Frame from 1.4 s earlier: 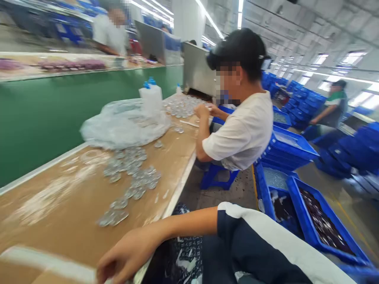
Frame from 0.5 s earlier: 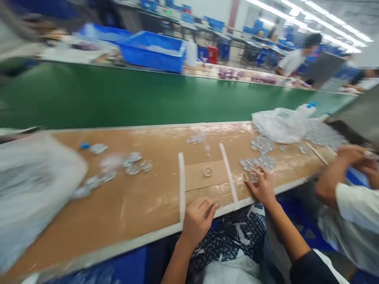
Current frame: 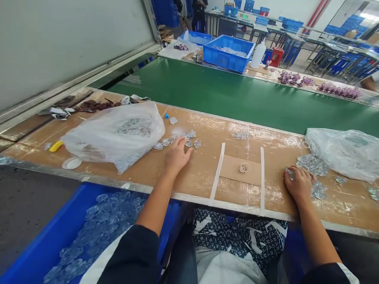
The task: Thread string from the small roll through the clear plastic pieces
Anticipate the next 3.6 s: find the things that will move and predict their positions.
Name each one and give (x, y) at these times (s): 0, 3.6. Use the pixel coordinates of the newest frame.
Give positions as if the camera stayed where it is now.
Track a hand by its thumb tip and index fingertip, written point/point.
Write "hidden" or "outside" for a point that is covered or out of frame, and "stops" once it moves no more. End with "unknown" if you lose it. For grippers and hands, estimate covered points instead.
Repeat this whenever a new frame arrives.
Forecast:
left hand: (190, 149)/(190, 142) (158, 159)/(163, 153)
right hand: (287, 171)/(288, 169) (171, 158)/(166, 152)

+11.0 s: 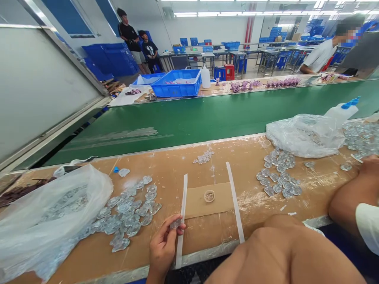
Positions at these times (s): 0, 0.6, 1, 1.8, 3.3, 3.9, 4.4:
clear plastic shell piece: (176, 224) hidden hidden (213, 225) (210, 220) stops
thin wooden stick: hidden hidden hidden (219, 198) (213, 210) (214, 215) (215, 197)

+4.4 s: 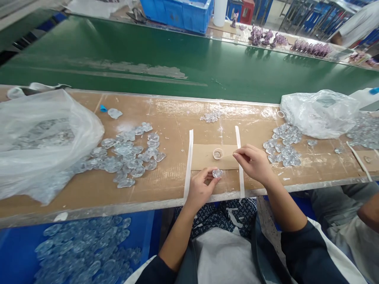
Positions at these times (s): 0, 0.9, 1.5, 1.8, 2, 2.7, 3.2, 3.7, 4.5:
clear plastic shell piece: (217, 174) (216, 175) (217, 174) (218, 173) (231, 176) (247, 185) (254, 191) (257, 195) (257, 194)
tiny clear plastic part: hidden (216, 119) (226, 125) (247, 154) (242, 170) (250, 182) hidden hidden hidden
right hand: (232, 155)/(232, 159) (218, 121)/(217, 124) (226, 126)/(226, 126) (250, 158)/(242, 154) (245, 173)/(239, 170) (253, 188)/(247, 183) (263, 191)/(254, 191) (266, 193)/(259, 196) (261, 193)/(257, 194)

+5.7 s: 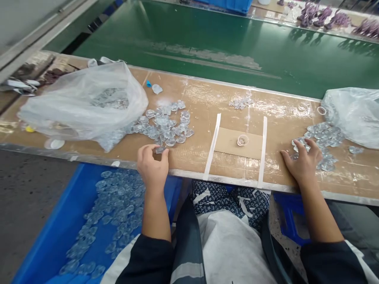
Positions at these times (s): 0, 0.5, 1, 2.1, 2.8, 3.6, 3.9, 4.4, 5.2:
clear plastic shell piece: (160, 149) (180, 157) (212, 158) (224, 155) (236, 157) stops
thin wooden stick: hidden hidden (245, 140) (251, 141) (249, 152) (248, 156) (258, 144) (244, 141) (244, 141)
left hand: (166, 151)/(160, 146) (186, 157)/(181, 150) (216, 160)/(215, 155) (227, 158)/(227, 150) (241, 161)/(235, 154) (240, 162)/(237, 156) stops
right hand: (282, 150)/(293, 142) (269, 149)/(271, 142) (249, 140)/(248, 142) (259, 140)/(257, 143) (259, 150)/(258, 154) (253, 155)/(253, 160) (264, 143)/(264, 148) (252, 117)/(250, 121) (231, 106)/(230, 109)

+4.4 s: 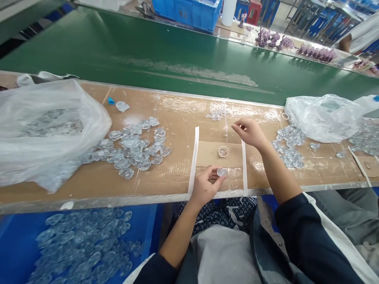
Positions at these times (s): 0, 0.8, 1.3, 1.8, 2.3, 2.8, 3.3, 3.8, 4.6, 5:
clear plastic shell piece: (221, 172) (222, 172) (224, 171) (233, 177) (235, 179) (233, 182) (233, 179) (241, 181) (267, 159) hidden
clear plastic shell piece: hidden hidden hidden hidden hidden hidden hidden hidden (141, 177) (149, 181)
tiny clear plastic part: hidden (207, 117) (229, 168) (233, 173) (236, 176) hidden hidden hidden hidden hidden
left hand: (224, 176)/(222, 170) (223, 176)/(221, 170) (223, 174)/(224, 169) (227, 178)/(232, 174) (236, 182)/(237, 177) (235, 185)/(236, 179) (235, 184)/(235, 179) (233, 190)/(234, 178) (151, 176)/(139, 177) (158, 180)/(147, 179)
right hand: (229, 128)/(229, 132) (208, 119)/(208, 122) (233, 168)/(233, 171) (239, 176)/(240, 177) (238, 178)/(237, 178) (234, 179)/(236, 180) (233, 180)/(231, 175) (243, 182)/(237, 174) (264, 161)/(267, 154) (232, 149)/(231, 148)

